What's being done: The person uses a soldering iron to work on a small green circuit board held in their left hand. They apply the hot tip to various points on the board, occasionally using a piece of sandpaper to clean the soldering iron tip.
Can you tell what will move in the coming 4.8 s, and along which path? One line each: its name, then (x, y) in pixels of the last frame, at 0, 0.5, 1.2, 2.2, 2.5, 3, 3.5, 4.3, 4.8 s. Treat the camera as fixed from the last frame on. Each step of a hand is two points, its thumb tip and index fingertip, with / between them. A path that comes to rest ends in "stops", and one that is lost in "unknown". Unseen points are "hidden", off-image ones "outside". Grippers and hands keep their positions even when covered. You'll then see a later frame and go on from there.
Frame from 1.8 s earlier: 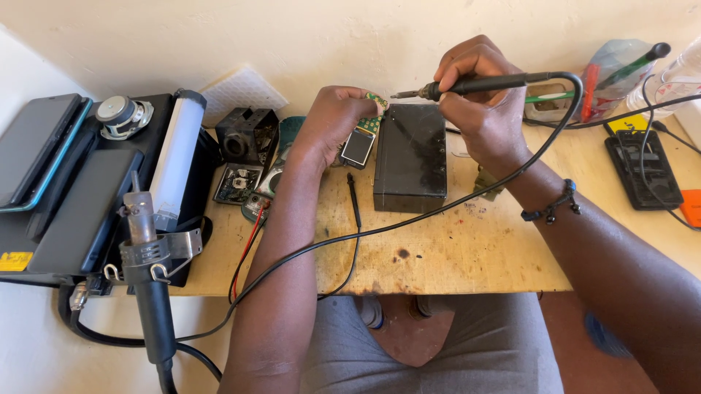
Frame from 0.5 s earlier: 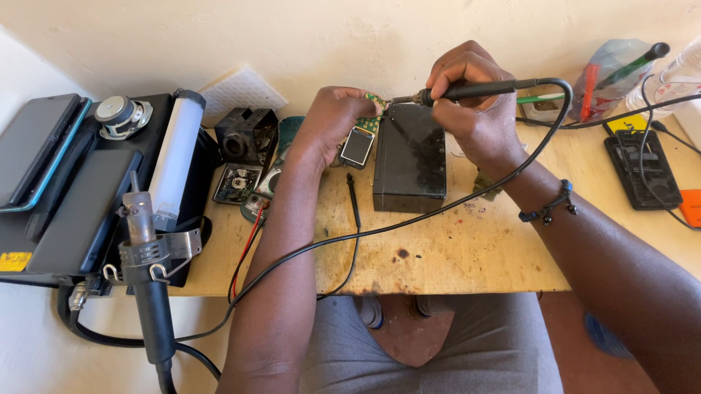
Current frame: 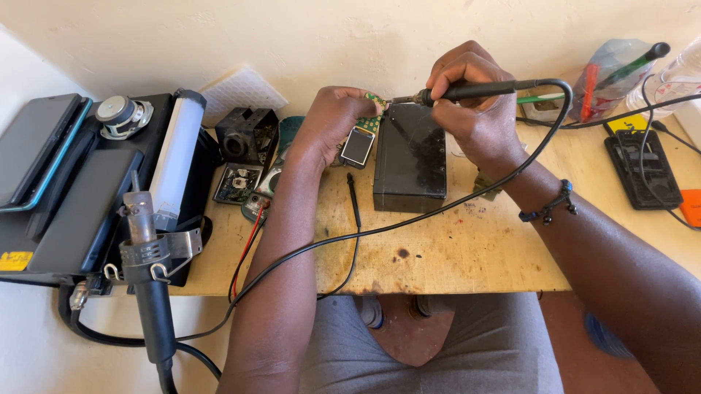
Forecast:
black soldering iron: (463, 91) (472, 84) (472, 81) (483, 62) (482, 63) (481, 63) (480, 63) (465, 66) (461, 70)
small green circuit board with screen: (365, 126) (366, 126) (366, 123) (421, 115) (421, 117) (418, 119) (416, 120) (401, 108) (372, 107)
left hand: (379, 109)/(382, 109) (380, 110)/(385, 108) (380, 102)/(379, 99) (402, 112)/(407, 106) (404, 117)/(408, 110) (406, 123)/(409, 114) (404, 123)/(410, 115) (390, 110)/(388, 99) (363, 83)/(371, 54)
right hand: (439, 105)/(438, 100) (446, 93)/(447, 91) (448, 91)/(449, 85) (459, 62)/(463, 56) (459, 63)/(463, 56) (457, 64)/(462, 57) (457, 63)/(462, 56) (439, 69)/(447, 56) (436, 66)/(439, 69)

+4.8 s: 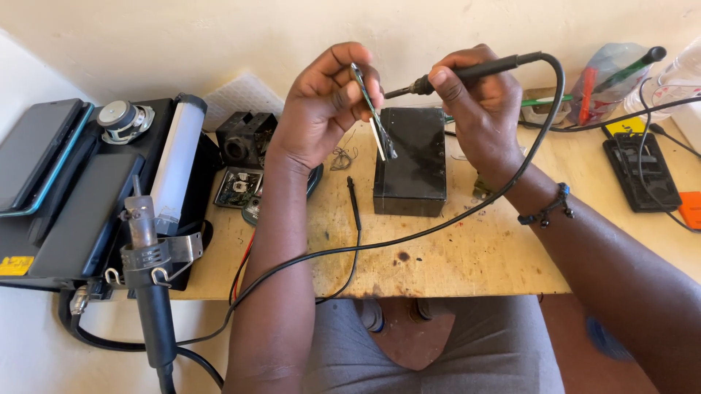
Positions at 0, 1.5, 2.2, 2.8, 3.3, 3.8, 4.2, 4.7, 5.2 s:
small green circuit board with screen: (372, 112) (397, 116) (390, 118) (402, 118) (411, 117) (418, 121) stops
left hand: (363, 87)/(371, 59) (390, 93)/(392, 69) (404, 97)/(404, 71) (415, 101)/(408, 74) (411, 105)/(412, 66) (419, 104)/(414, 70) stops
right hand: (435, 71)/(438, 73) (428, 85)/(425, 77) (427, 90)/(423, 77) (418, 100)/(427, 68) (429, 92)/(435, 64) (439, 85)/(438, 60) stops

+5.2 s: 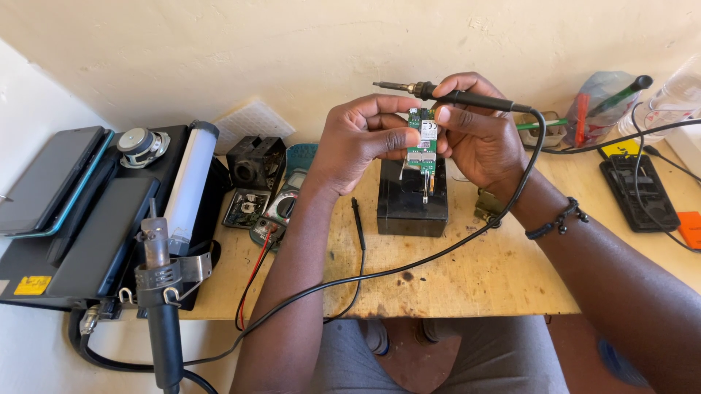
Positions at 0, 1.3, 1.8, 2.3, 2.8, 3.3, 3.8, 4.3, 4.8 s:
small green circuit board with screen: (421, 148) (421, 149) (420, 148) (420, 148) (419, 151) (419, 152) (417, 151) (410, 152) (413, 164)
left hand: (420, 136)/(415, 101) (416, 136)/(413, 102) (414, 135)/(416, 105) (414, 133)/(416, 104) (399, 114)/(410, 112) (402, 121)/(408, 120) (395, 110)/(407, 125) (389, 126)/(396, 131) (386, 132)/(385, 145)
right hand: (440, 112)/(439, 90) (438, 115)/(439, 92) (436, 114)/(439, 94) (436, 113)/(439, 93) (431, 115)/(437, 94) (427, 116)/(435, 96) (426, 116)/(436, 97) (442, 104)/(437, 98) (487, 67)/(442, 82)

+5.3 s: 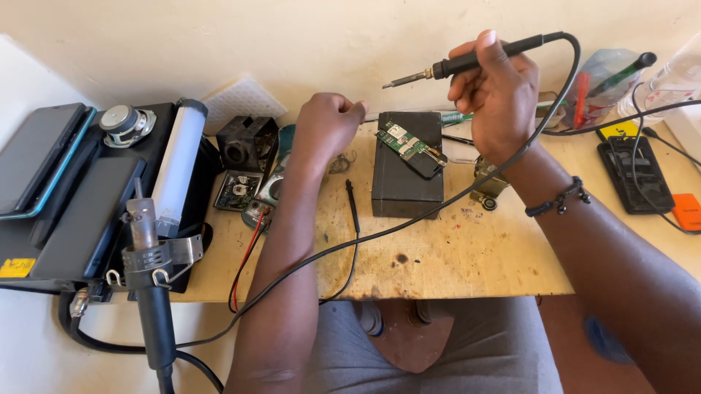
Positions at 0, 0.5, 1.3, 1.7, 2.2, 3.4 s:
black soldering iron: (471, 60) (460, 61) (455, 45) (416, 1) (227, 175) (215, 165)
left hand: (366, 105)/(345, 129) (360, 96)/(349, 124) (328, 182)/(339, 180) (382, 288)/(420, 280) (477, 246)/(453, 243) (297, 206)/(307, 202)
right hand: (493, 37)/(450, 62) (458, 48)/(437, 58) (433, 37)/(429, 39) (384, 2)/(381, 22) (208, 184)/(211, 171) (227, 170)/(219, 164)

